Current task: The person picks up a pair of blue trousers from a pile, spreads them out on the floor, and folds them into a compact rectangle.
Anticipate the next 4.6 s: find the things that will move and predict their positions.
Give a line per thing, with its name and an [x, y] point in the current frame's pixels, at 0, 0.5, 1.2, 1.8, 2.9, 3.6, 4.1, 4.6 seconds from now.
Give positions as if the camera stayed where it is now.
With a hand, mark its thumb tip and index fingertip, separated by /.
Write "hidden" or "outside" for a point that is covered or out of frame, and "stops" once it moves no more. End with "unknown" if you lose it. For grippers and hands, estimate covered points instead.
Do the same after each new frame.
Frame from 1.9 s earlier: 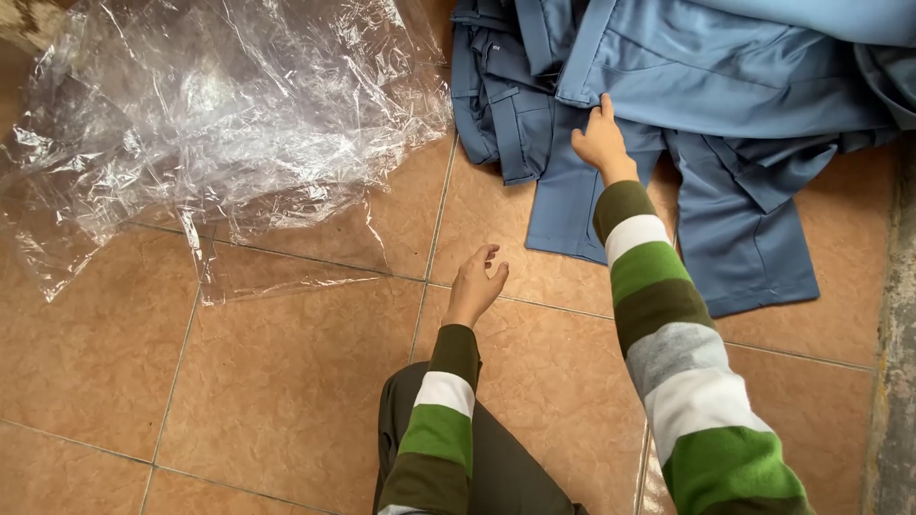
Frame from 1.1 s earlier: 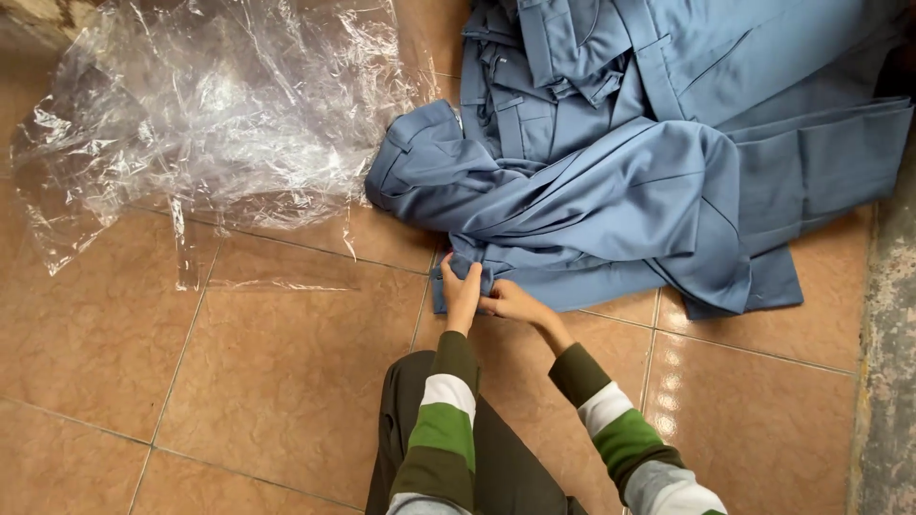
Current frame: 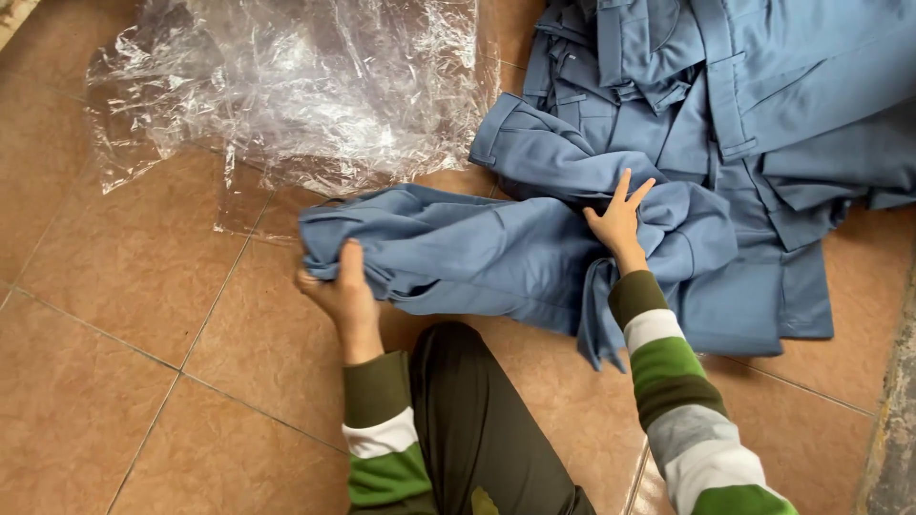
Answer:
blue trousers: [494, 260] [384, 292] [453, 289] [497, 232] [295, 293] [155, 410] [146, 490] [181, 439]
second pair of blue trousers: [630, 200] [616, 224] [593, 251] stops
left hand: [360, 252]/[332, 238] [98, 300]/[86, 310] [442, 265]/[427, 227] [523, 312]/[461, 235] [325, 322]/[279, 314] [141, 464]/[86, 508] outside outside/[203, 499]
right hand: [588, 210]/[629, 170] [566, 268]/[572, 239] [501, 309]/[508, 272] [571, 238]/[554, 227] [346, 282]/[328, 275] [239, 335]/[235, 315] outside/[87, 469] [123, 416]/[180, 430]

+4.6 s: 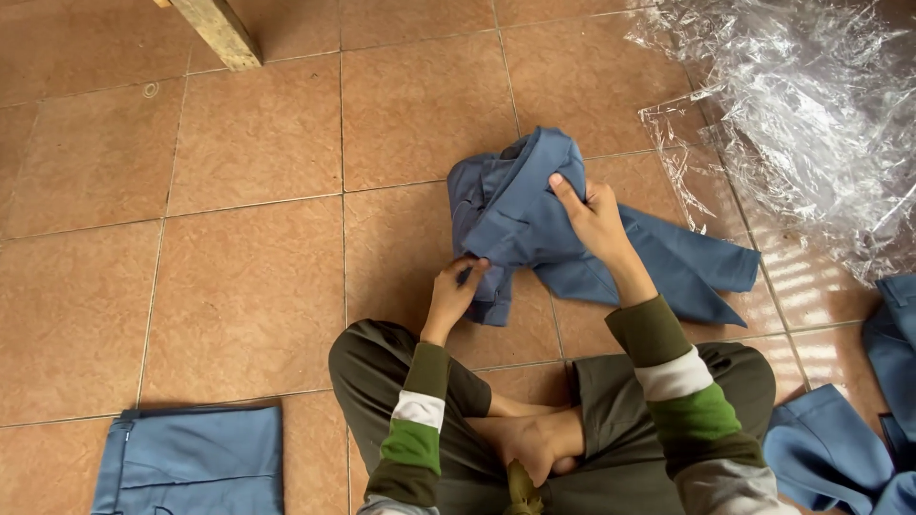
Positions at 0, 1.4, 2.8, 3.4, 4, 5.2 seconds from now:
blue trousers: [544, 222] [516, 207] [496, 199] [498, 192] [530, 209] [520, 249]
left hand: [487, 263]/[485, 264] [497, 265]/[490, 261] [472, 113]/[448, 129] [393, 84]/[376, 111] [332, 112]/[347, 132] [458, 170]/[442, 148]
right hand: [557, 177]/[565, 216] [538, 146]/[548, 175] [499, 203]/[527, 175] [576, 193]/[576, 183] [636, 182]/[666, 193] [524, 194]/[523, 197]

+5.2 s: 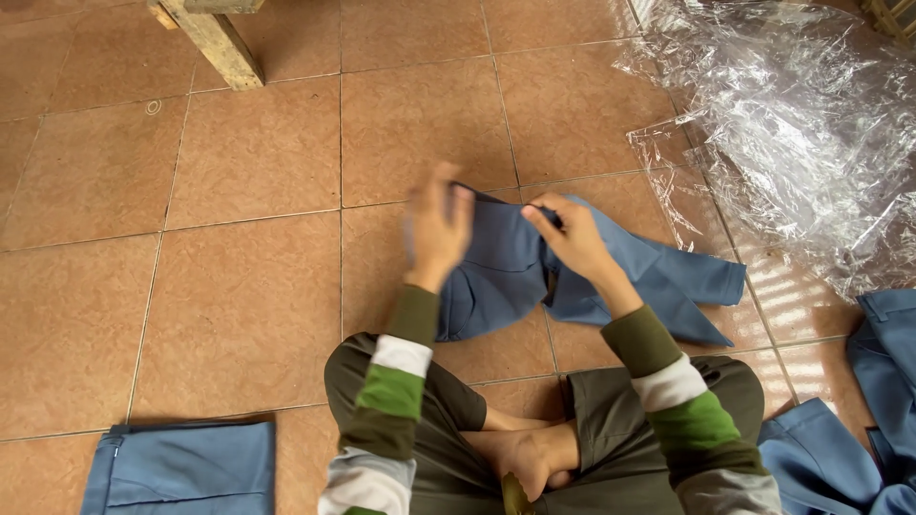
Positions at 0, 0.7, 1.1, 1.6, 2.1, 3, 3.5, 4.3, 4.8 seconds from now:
blue trousers: [522, 265] [506, 234] [447, 219] [444, 214] [406, 208] [450, 223] [448, 237] [432, 233] [410, 232]
left hand: [464, 188]/[448, 167] [473, 166]/[456, 193] [362, 119]/[353, 156] [309, 110]/[311, 148] [264, 90]/[268, 128] [288, 160]/[281, 165] [456, 212]/[445, 200] [433, 251]/[397, 238] [438, 254]/[400, 241]
right hand: [527, 212]/[526, 215] [580, 251]/[585, 235] [606, 256]/[617, 238] [637, 233]/[643, 225] [611, 265]/[611, 250] [726, 232]/[731, 221] [590, 230]/[593, 219] [603, 271]/[647, 256] [596, 280]/[632, 251]

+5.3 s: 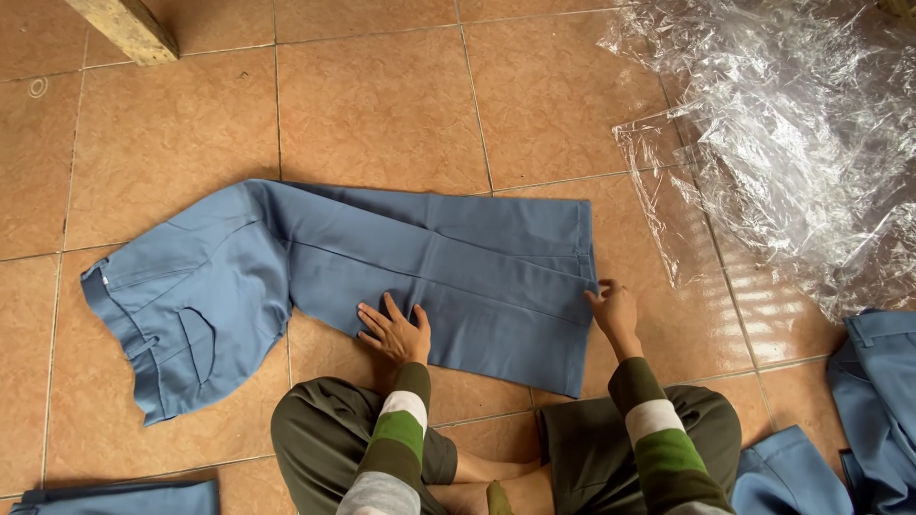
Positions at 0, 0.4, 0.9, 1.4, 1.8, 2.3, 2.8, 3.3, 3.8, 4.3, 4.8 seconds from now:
blue trousers: [358, 265] [356, 261] [352, 248] [354, 253] [352, 254] [394, 268] [400, 271] [397, 274] [394, 273] [393, 270] [385, 275]
left hand: [416, 308]/[385, 295] [429, 302]/[406, 285] [410, 298]/[371, 291] [371, 298]/[364, 303] [369, 284]/[361, 304] [379, 298]/[362, 321] [398, 302]/[374, 296] [323, 301]/[301, 328] [429, 287]/[388, 265] [380, 221]/[378, 203] [362, 210]/[362, 206]
right hand: [587, 295]/[603, 285] [587, 294]/[592, 280] [576, 238]/[595, 231] [590, 267]/[605, 263] [575, 287]/[603, 287] [642, 271]/[662, 264] [520, 290]/[544, 262] [522, 284]/[545, 254] [521, 280]/[544, 250] [514, 223]/[511, 209] [519, 213]/[522, 211]

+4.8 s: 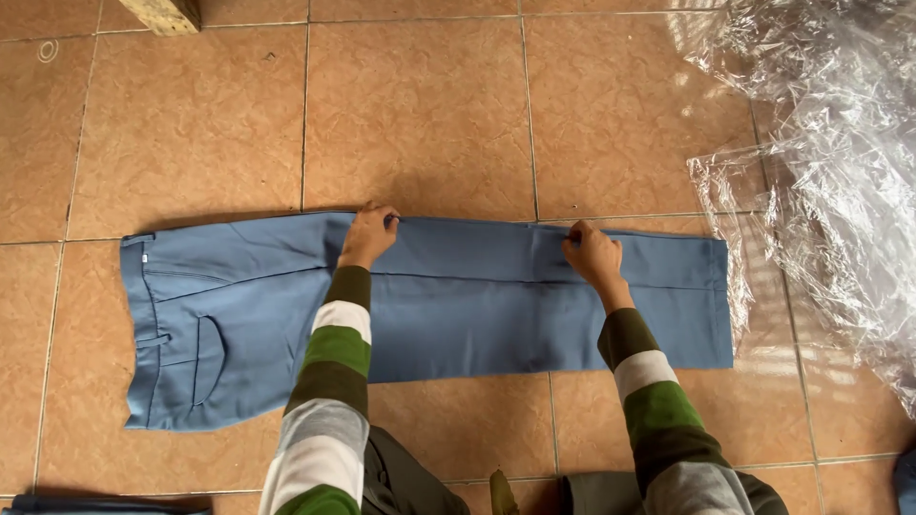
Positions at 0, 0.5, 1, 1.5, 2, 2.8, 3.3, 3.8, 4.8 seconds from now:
blue trousers: [415, 298] [415, 294] [432, 294] [433, 291] [424, 293] [411, 295] [390, 294] [423, 297] [413, 293]
left hand: [396, 222]/[396, 218] [390, 221]/[384, 201] [473, 329]/[450, 306] [454, 338]/[428, 317] [461, 339]/[433, 315] stops
right hand: [569, 243]/[573, 240] [551, 245]/[572, 213] [547, 277]/[570, 253] [574, 269]/[599, 246] [697, 309]/[723, 307] [680, 281]/[684, 289] [589, 302]/[611, 281] [634, 293]/[658, 272] [530, 299]/[542, 280]

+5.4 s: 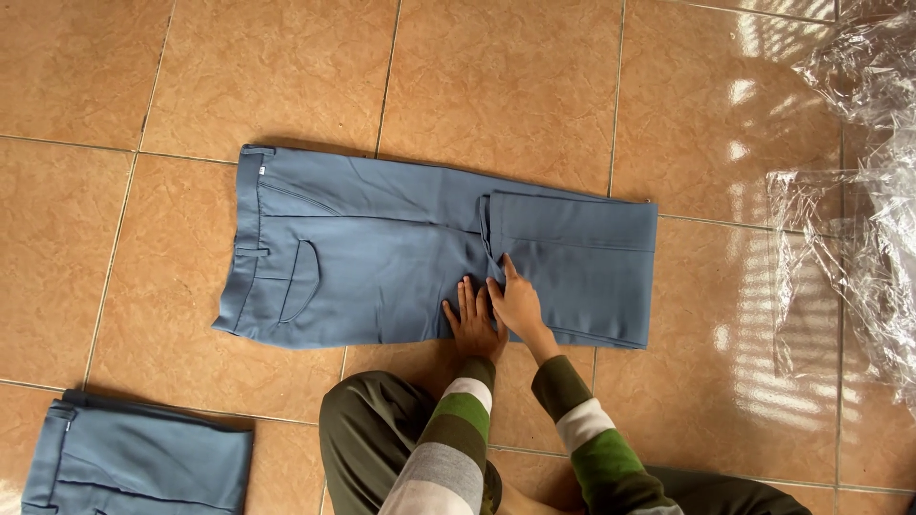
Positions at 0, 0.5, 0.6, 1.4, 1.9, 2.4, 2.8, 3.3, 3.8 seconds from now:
blue trousers: [441, 253] [435, 255] [433, 255] [435, 254] [434, 255] [436, 257] [442, 271] [460, 282] [465, 289]
left hand: [496, 308]/[485, 283] [504, 313]/[461, 283] [501, 310]/[461, 282] [476, 306]/[479, 288] [482, 302]/[477, 287] [473, 307]/[461, 288] [478, 288]/[461, 278] [490, 294]/[463, 265] [550, 304]/[530, 263]
right hand: [490, 282]/[507, 257] [468, 284]/[479, 258] [470, 286]/[472, 260] [633, 291]/[633, 287] [624, 291]/[624, 285] [642, 289]/[635, 297] [632, 307]/[633, 315] [646, 314]/[675, 310] [623, 333]/[649, 302]

